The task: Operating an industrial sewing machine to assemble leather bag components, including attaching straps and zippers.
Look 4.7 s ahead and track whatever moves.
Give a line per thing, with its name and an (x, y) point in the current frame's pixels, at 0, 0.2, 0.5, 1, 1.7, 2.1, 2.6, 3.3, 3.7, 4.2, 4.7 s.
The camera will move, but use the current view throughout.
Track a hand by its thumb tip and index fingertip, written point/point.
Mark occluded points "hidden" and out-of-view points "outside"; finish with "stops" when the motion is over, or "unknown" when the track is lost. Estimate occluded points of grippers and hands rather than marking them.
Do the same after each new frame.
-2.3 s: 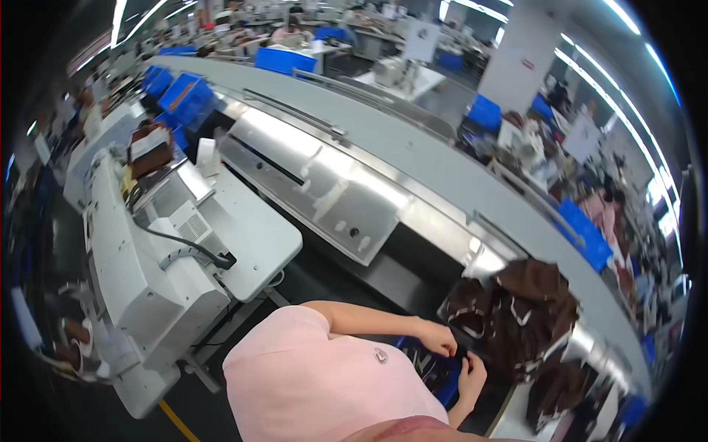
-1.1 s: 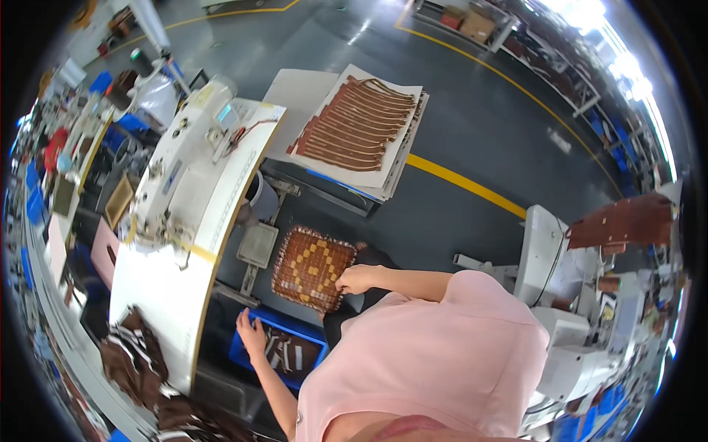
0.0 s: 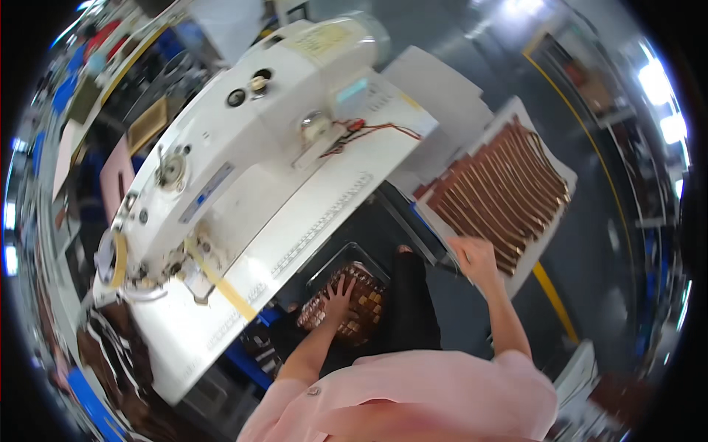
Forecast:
stool with woven brown seat: (345, 304) (332, 297) (328, 301) (328, 301) (328, 301) (328, 301) (328, 301) (328, 301) (328, 301) hidden hidden
bunch of brown zippers: (500, 193) (500, 193) (478, 185) (472, 198) (469, 225) (363, 311) (243, 213) (260, 209) (249, 215) (255, 201) (251, 188)
left hand: (355, 319)/(353, 280) (342, 320)/(342, 287) (353, 293)/(361, 282) (471, 234)/(483, 217) (463, 245)/(486, 227) (351, 351)/(360, 318) (264, 255)/(258, 234) (237, 212)/(241, 215) (213, 225)/(222, 219) (220, 298)/(222, 291) (223, 306)/(220, 296)
right hand: (457, 242)/(450, 237) (486, 179)/(483, 170) (534, 150)/(541, 153) (483, 203)/(493, 193) (468, 255)/(476, 236) (394, 312)/(374, 301) (243, 222)/(237, 203) (254, 212)/(242, 203) (289, 201)/(269, 199) (223, 182)/(218, 168) (222, 204)/(219, 198)

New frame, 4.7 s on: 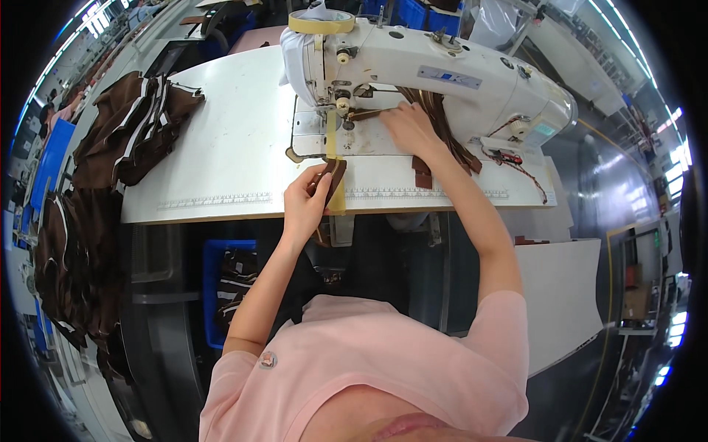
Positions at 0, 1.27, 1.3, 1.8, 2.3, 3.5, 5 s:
single brown zipper with gold teeth: (331, 186) (293, 208) (293, 208) (265, 228) (333, 189) (356, 192) (325, 195)
brown fabric panel with white strips: hidden hidden hidden (123, 122) hidden (232, 180) (257, 173)
left hand: (329, 177)/(331, 169) (248, 166)/(248, 161) (247, 168)/(248, 163) (143, 162)/(142, 127) unknown
right hand: (398, 121)/(397, 116) (328, 251)/(331, 246) (327, 252)/(331, 247) (306, 208)/(297, 218) (511, 225)/(494, 209) (378, 186)/(360, 172) (283, 141)/(299, 152)

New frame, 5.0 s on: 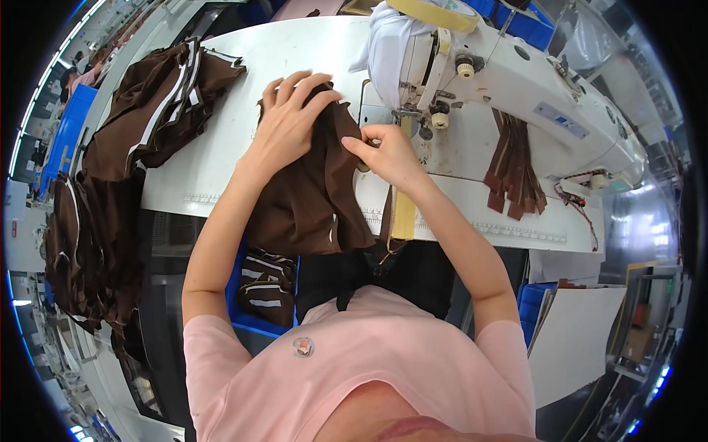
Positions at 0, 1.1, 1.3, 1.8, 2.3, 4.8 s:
single brown zipper with gold teeth: (388, 212) (394, 243) (406, 241) (411, 223) (402, 199) (395, 190)
brown fabric panel with white strips: (310, 177) (329, 182) (333, 187) (323, 193) (337, 192) (332, 115)
left hand: (311, 116)/(328, 97) (354, 107)/(356, 108) (363, 112)/(365, 109) (377, 131)/(379, 127) (386, 130)/(387, 125) (327, 136)/(321, 110)
right hand: (345, 140)/(362, 155) (379, 211)/(394, 231) (383, 230)/(394, 244) (408, 222)/(402, 204) (400, 142)/(402, 141) (405, 244)/(398, 227)

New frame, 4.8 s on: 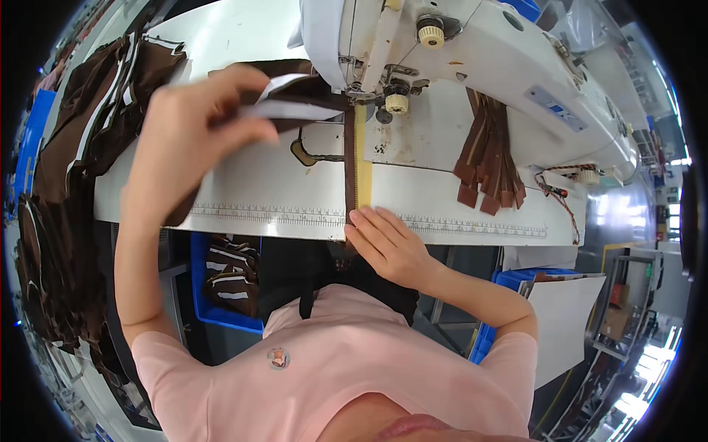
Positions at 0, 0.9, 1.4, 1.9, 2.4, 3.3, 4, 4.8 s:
single brown zipper with gold teeth: (351, 182) (351, 184) (350, 172) (350, 172) (354, 180) (353, 180) (346, 194) (363, 191)
brown fabric panel with white strips: (260, 105) (275, 160) (271, 110) (258, 74) (260, 80) (257, 63) (250, 63) (258, 42)
left hand: (256, 130)/(248, 99) (320, 258)/(328, 244) (322, 193)/(333, 182) (324, 136)/(338, 129) (331, 136)/(336, 131) (334, 124)/(341, 118) (304, 114)/(319, 103) (311, 101)/(333, 96)
right hand: (364, 243)/(354, 225) (357, 254)/(350, 243) (359, 207)/(354, 196) (367, 165)/(356, 155) (362, 177)/(356, 164) (366, 155)/(357, 143) (361, 157)/(365, 156) (356, 150)/(355, 127)

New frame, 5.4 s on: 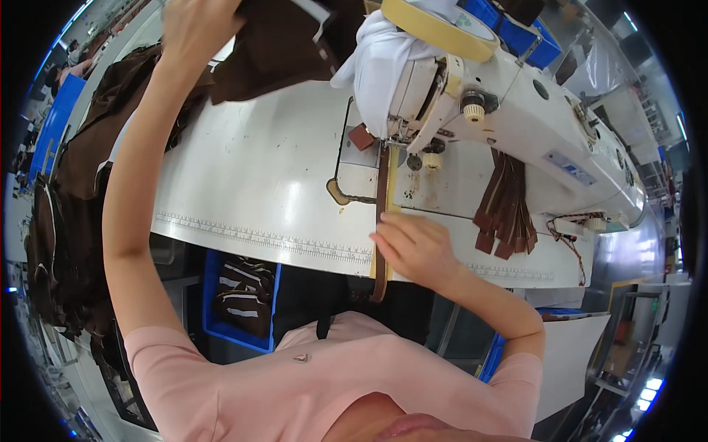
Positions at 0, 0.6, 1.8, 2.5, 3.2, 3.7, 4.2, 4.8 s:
single brown zipper with gold teeth: (382, 210) (379, 252) (371, 249) (373, 249) (373, 250) (371, 248) (365, 247) (372, 239)
brown fabric panel with white strips: (285, 44) (288, 191) (307, 198) (305, 198) (307, 197) (307, 197) (307, 199) (305, 183)
left hand: (228, 1)/outside (352, 182)/(373, 165) (364, 162)/(358, 147) (361, 165)/(357, 152) (363, 167)/(359, 158) (361, 165)/(364, 157) (361, 165)/(359, 160) (355, 183)/(369, 168)
right hand: (377, 238)/(381, 226) (356, 219)/(345, 208) (382, 198)/(380, 184) (385, 200)/(384, 191) (384, 199)/(385, 189) (383, 199)/(385, 190) (380, 199)/(383, 193) (385, 206)/(386, 184)

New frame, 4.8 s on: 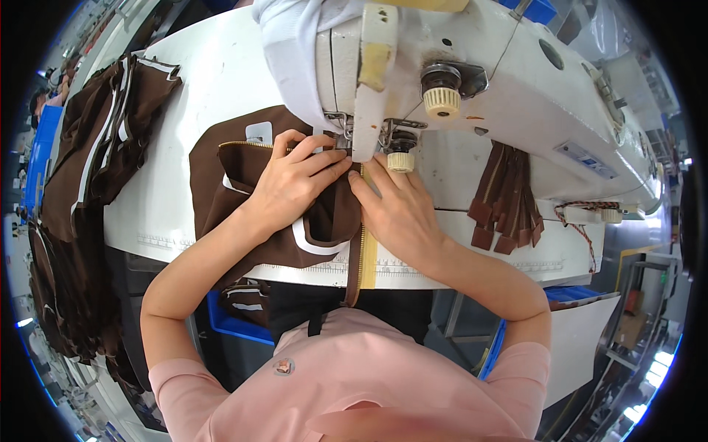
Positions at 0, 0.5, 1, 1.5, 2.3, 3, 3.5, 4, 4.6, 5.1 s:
single brown zipper with gold teeth: (356, 238) (363, 232) (364, 223) (359, 220) (356, 225) (355, 230) (353, 225) (356, 230) (362, 224) (356, 215)
brown fabric panel with white strips: (271, 188) (272, 185) (271, 170) (266, 165) (240, 171) (246, 169) (247, 175) (244, 179) (241, 173) (263, 185)
left hand: (328, 180)/(343, 160) (323, 166)/(345, 149) (327, 154)/(349, 142) (300, 254)/(287, 234) (300, 280)/(310, 246) (336, 172)/(351, 150) (295, 246)/(289, 236) (257, 237)/(258, 227) (301, 306)/(311, 300) (327, 306)/(338, 295)
right hand: (366, 203)/(363, 179) (362, 200)/(365, 166) (443, 130)/(452, 114) (381, 288)/(359, 274) (364, 300)/(353, 285) (401, 145)/(406, 147) (370, 289)/(352, 278) (360, 294)/(361, 287) (370, 306)/(362, 293) (366, 302)/(358, 291)

